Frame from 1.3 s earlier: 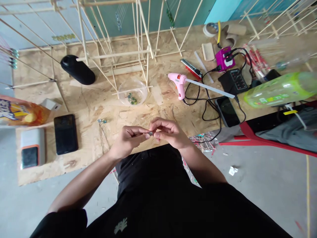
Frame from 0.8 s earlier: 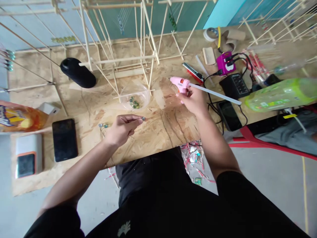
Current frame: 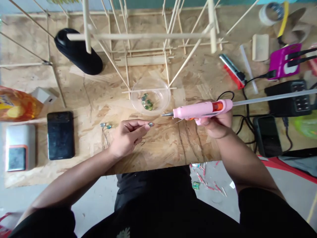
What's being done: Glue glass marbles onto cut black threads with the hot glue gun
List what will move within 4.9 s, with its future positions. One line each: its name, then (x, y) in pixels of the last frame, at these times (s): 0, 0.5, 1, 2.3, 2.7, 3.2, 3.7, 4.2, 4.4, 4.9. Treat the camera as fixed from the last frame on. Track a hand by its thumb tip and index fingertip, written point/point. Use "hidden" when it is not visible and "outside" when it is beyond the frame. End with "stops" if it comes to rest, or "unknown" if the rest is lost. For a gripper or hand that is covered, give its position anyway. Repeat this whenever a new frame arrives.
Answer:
pink hot glue gun: (203, 110) (184, 120) (185, 120) (183, 121) (183, 120) (182, 121) stops
right hand: (196, 123)/(190, 116) (183, 135)/(180, 126) (184, 134)/(181, 127) (184, 137)/(181, 129) (183, 137)/(181, 128) (183, 137)/(181, 129) (184, 136)/(183, 129) (183, 140)/(182, 129) stops

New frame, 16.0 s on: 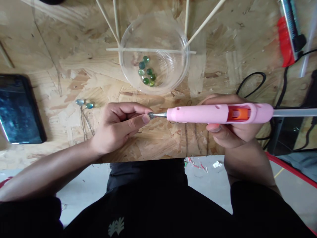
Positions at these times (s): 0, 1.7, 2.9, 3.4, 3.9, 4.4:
pink hot glue gun: (219, 114) (224, 111) (316, 22) (255, 41) stops
right hand: (198, 133)/(196, 116) (201, 132)/(200, 117) (286, 45)/(272, 67) (230, 63)/(234, 74) (241, 98)/(261, 93) (154, 125)/(148, 118)

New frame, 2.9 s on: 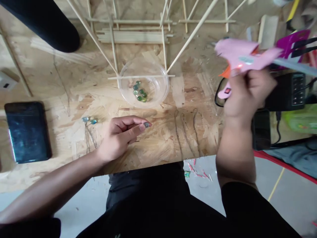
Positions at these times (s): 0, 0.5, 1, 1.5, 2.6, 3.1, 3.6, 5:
pink hot glue gun: (242, 58) (213, 68) stops
blue-green glass marble: (147, 124) (146, 125) (146, 124) (146, 127) (157, 134) (149, 139) hidden (117, 131)
cut black thread: hidden hidden hidden hidden (152, 133) hidden hidden (106, 148)
left hand: (148, 126)/(150, 126) (147, 125)/(150, 127) (147, 126)/(149, 125) (147, 128)/(149, 129) (145, 137)/(154, 139) (140, 140)/(151, 143) (144, 137)/(152, 139) (95, 169)/(98, 167)
right hand: (231, 70)/(229, 83) (202, 81)/(207, 89) (214, 106)/(227, 101) (148, 132)/(143, 127) (159, 137)/(157, 133) (154, 146)/(144, 124) (149, 150)/(141, 130) (121, 132)/(118, 132)

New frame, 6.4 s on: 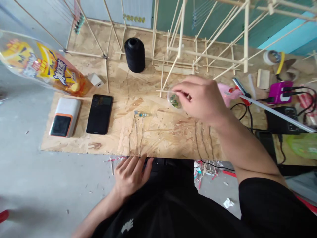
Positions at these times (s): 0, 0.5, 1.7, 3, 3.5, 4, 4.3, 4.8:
left hand: (150, 158)/(148, 156) (168, 169)/(168, 168) (172, 168)/(172, 167) unknown
right hand: (177, 94)/(167, 95) (176, 100)/(170, 103) (180, 122)/(178, 123) (208, 122)/(204, 122) (208, 121)/(204, 121) (201, 119)/(196, 117) (201, 118)/(195, 118) (199, 119)/(196, 119)

